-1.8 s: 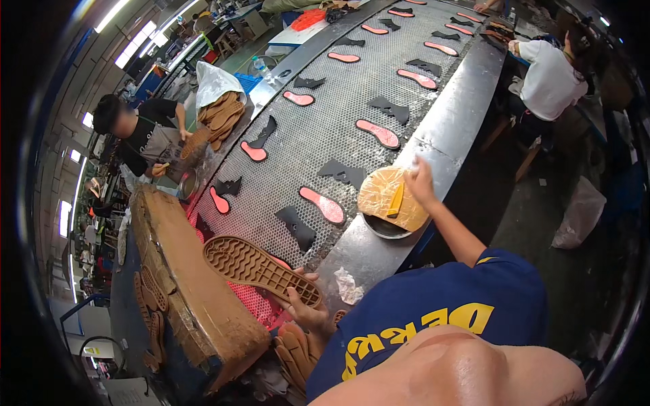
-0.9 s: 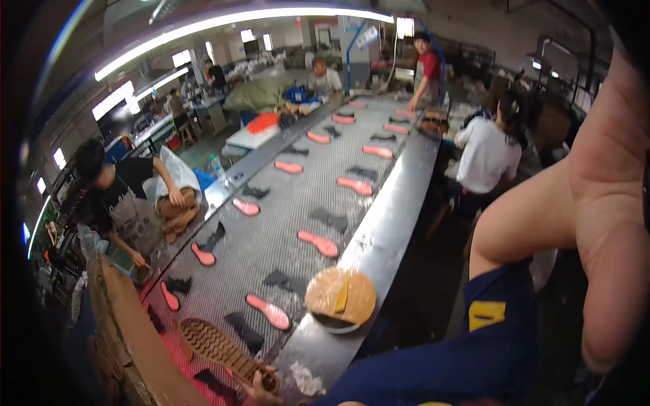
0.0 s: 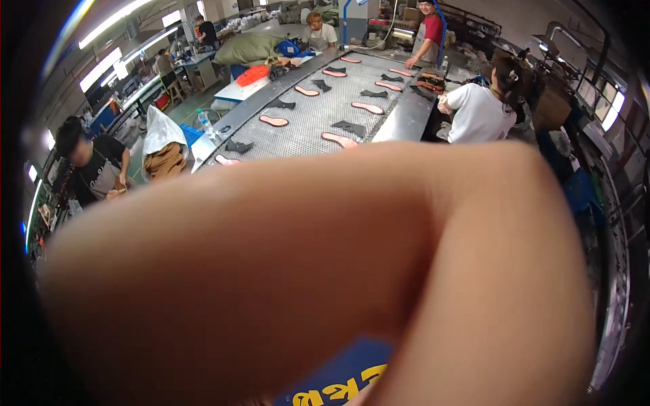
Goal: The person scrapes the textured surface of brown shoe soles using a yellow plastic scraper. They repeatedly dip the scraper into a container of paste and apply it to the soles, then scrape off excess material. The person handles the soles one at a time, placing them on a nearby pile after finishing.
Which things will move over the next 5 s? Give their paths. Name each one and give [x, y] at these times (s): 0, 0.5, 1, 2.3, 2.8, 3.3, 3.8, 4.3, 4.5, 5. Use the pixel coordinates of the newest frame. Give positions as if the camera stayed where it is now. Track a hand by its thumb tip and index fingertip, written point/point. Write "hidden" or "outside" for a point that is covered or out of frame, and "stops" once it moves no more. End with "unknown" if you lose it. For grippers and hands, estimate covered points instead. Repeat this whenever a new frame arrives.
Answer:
yellow plastic scraper: [323, 248] [323, 248] [323, 248] [323, 248] [323, 248] [323, 248] [323, 248] [329, 247] [335, 248] [317, 270]
brown rubber shoe sole: [225, 315] [232, 322] [240, 328] [235, 329] [240, 331] [247, 327] [251, 312] [243, 308] [241, 309] [240, 324]
left hand: [243, 330]/[232, 318] [249, 329]/[239, 317] [250, 332]/[242, 320] [251, 345]/[242, 330] [254, 345]/[246, 329] [251, 340]/[256, 327] [247, 332]/[263, 317] [244, 330]/[259, 315] [244, 330]/[259, 315] [243, 340]/[254, 320]
right hand: [368, 314]/[357, 259] outside/[221, 379] [203, 346]/[206, 345] [575, 304]/[539, 334] [611, 301]/[572, 338] [348, 221]/[356, 232] [328, 244]/[339, 233] [328, 239]/[335, 227] [327, 241]/[332, 229] [332, 268]/[328, 266]

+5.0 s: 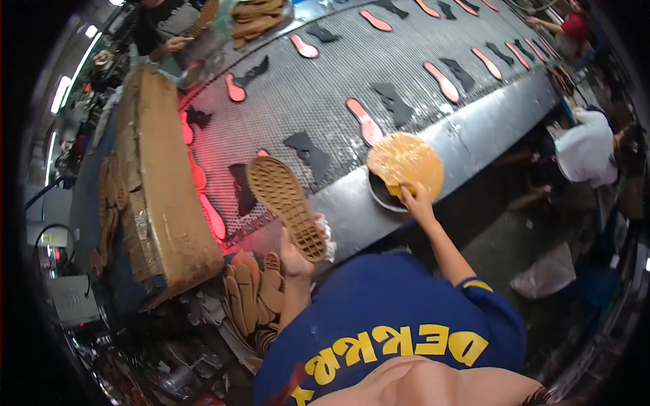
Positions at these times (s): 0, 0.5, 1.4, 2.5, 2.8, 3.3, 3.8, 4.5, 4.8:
yellow plastic scraper: [400, 190] [383, 199] [389, 192] [374, 162] [386, 166] [402, 185] [412, 205] [430, 192] [429, 183]
brown rubber shoe sole: [286, 206] [312, 216] [334, 211] [355, 205] [359, 206] [364, 199] [364, 180] [368, 179] [371, 179]
left hand: [281, 225]/[303, 207] [308, 231]/[318, 219] [310, 217]/[338, 209] [328, 224]/[357, 206] [328, 221]/[359, 207] [322, 209]/[367, 198] [326, 190]/[369, 178] [330, 189]/[370, 175] [334, 188]/[373, 176]
right hand: [402, 187]/[400, 183] [388, 201]/[387, 196] [398, 185]/[396, 183] [374, 189]/[374, 175] [382, 193]/[383, 183] [391, 212]/[392, 201] [402, 234]/[404, 222] [414, 220]/[414, 209] [408, 220]/[410, 206]

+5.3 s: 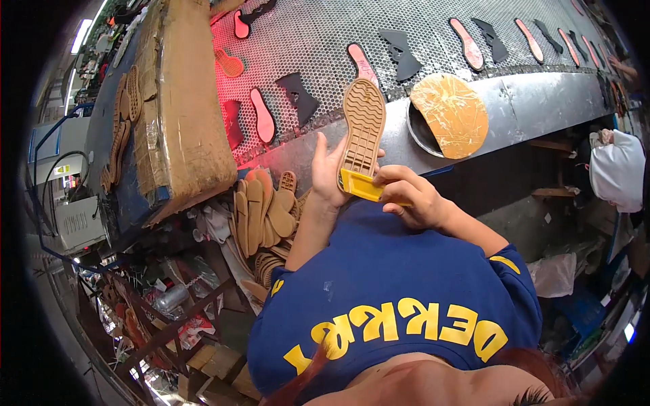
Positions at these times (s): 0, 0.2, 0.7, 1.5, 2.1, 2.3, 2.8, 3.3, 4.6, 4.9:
yellow plastic scraper: [365, 186] [370, 186] [399, 174] [433, 129] [434, 127] [418, 126] [388, 151] [383, 168] [410, 136] [398, 116]
brown rubber shoe sole: [363, 136] [374, 138] [397, 140] [322, 154] [328, 161] [334, 163] [354, 164] [379, 151] [347, 145] [303, 139]
left hand: [318, 132]/[369, 127] [327, 129]/[382, 132] [347, 124]/[402, 138] [346, 163]/[307, 125] [345, 166]/[335, 122] [352, 171]/[351, 127] [384, 164]/[377, 121] [375, 134]/[380, 108] [359, 152]/[360, 126] [283, 117]/[320, 109]
right hand: [380, 211]/[385, 194] [393, 208]/[396, 193] [435, 165]/[430, 166] [437, 140]/[435, 134] [459, 147]/[455, 136] [433, 153]/[435, 136] [397, 192]/[408, 168] [397, 212]/[408, 184] [427, 146]/[439, 141] [410, 123]/[411, 113]

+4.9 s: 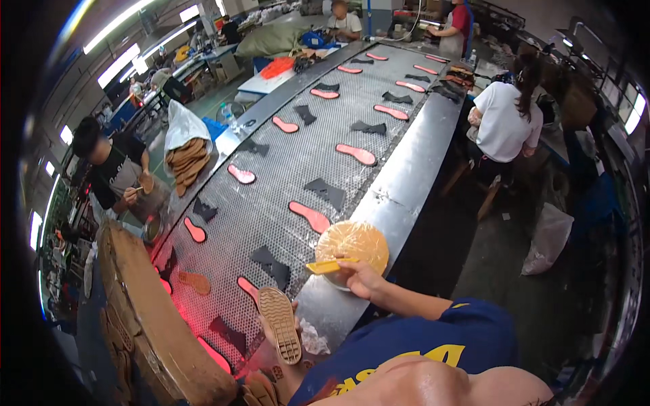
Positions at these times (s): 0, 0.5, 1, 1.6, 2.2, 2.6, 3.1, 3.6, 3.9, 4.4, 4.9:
yellow plastic scraper: [328, 266] [306, 307] [311, 308] [305, 333] [299, 317] [297, 320] [295, 313] [298, 324] [306, 303] [303, 298] [308, 329]
brown rubber shoe sole: [279, 324] [293, 325] [292, 329] [290, 333] [286, 327] [289, 332] [288, 335] [283, 335] [284, 333] [312, 329] [311, 324]
left hand: [256, 316]/[277, 297] [271, 320]/[297, 312] [280, 327]/[307, 322] [274, 340]/[302, 336] [270, 333]/[301, 329] [267, 335]/[296, 330] [271, 325]/[301, 320] [271, 326]/[301, 318] [272, 326]/[301, 317] [276, 322]/[303, 310] [271, 324]/[291, 308]
right hand: [338, 265]/[334, 258] [307, 313]/[300, 307] [304, 314]/[301, 307] [296, 337]/[291, 329] [292, 328]/[290, 322] [292, 328]/[288, 322] [289, 319]/[287, 314] [292, 331]/[290, 322] [297, 311]/[294, 302] [299, 301]/[293, 294] [301, 330]/[296, 327]

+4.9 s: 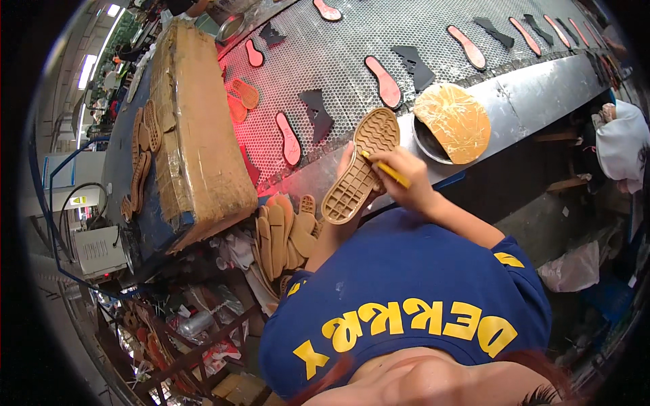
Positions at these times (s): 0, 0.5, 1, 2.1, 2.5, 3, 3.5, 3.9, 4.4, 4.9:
yellow plastic scraper: [387, 170] [389, 179] [451, 141] [426, 142] [434, 143] [441, 140] [424, 138] [410, 136] [407, 130] [428, 139]
brown rubber shoe sole: [362, 165] [374, 157] [369, 158] [268, 89] stops
stack of brown shoe soles: hidden hidden hidden hidden hidden hidden [250, 224] [247, 242] [211, 247] [306, 174]
left hand: [342, 143]/[376, 137] [355, 131]/[391, 124] [344, 148]/[376, 143] [287, 218]/[264, 201] [274, 220]/[261, 204] [258, 227]/[249, 213] [249, 228]/[234, 216] [251, 243]/[240, 234] [236, 256]/[219, 234] [345, 159]/[349, 148]
right hand: [378, 167]/[376, 159] [379, 186]/[372, 178] [448, 140]/[446, 134] [418, 141]/[417, 136] [427, 143]/[425, 136] [433, 139]/[432, 134] [420, 136]/[418, 130] [409, 134]/[408, 127] [402, 129]/[401, 122] [423, 136]/[424, 130]

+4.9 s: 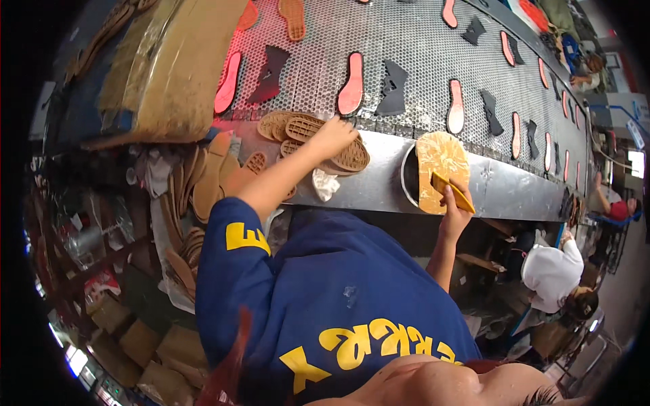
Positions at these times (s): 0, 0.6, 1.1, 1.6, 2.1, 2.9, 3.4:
yellow plastic scraper: [451, 191] [434, 189] [415, 178] [438, 174] [466, 169] [462, 182] [428, 222]
stack of brown shoe soles: [313, 142] [367, 156] stops
brown rubber shoe sole: [327, 141] [324, 142] [324, 147] [377, 159] [416, 182] [434, 197] [422, 189]
left hand: [343, 143]/[353, 135] [303, 142]/[305, 126] [304, 159]/[311, 142] [349, 143]/[379, 146] [382, 170]/[415, 163] [405, 192]/[428, 176] [391, 164]/[424, 163]
right hand: [449, 186]/[451, 180] [433, 190]/[437, 182] [416, 183]/[417, 179] [451, 181]/[450, 177] [462, 189]/[469, 179] [454, 206]/[467, 195] [428, 251]/[441, 236]

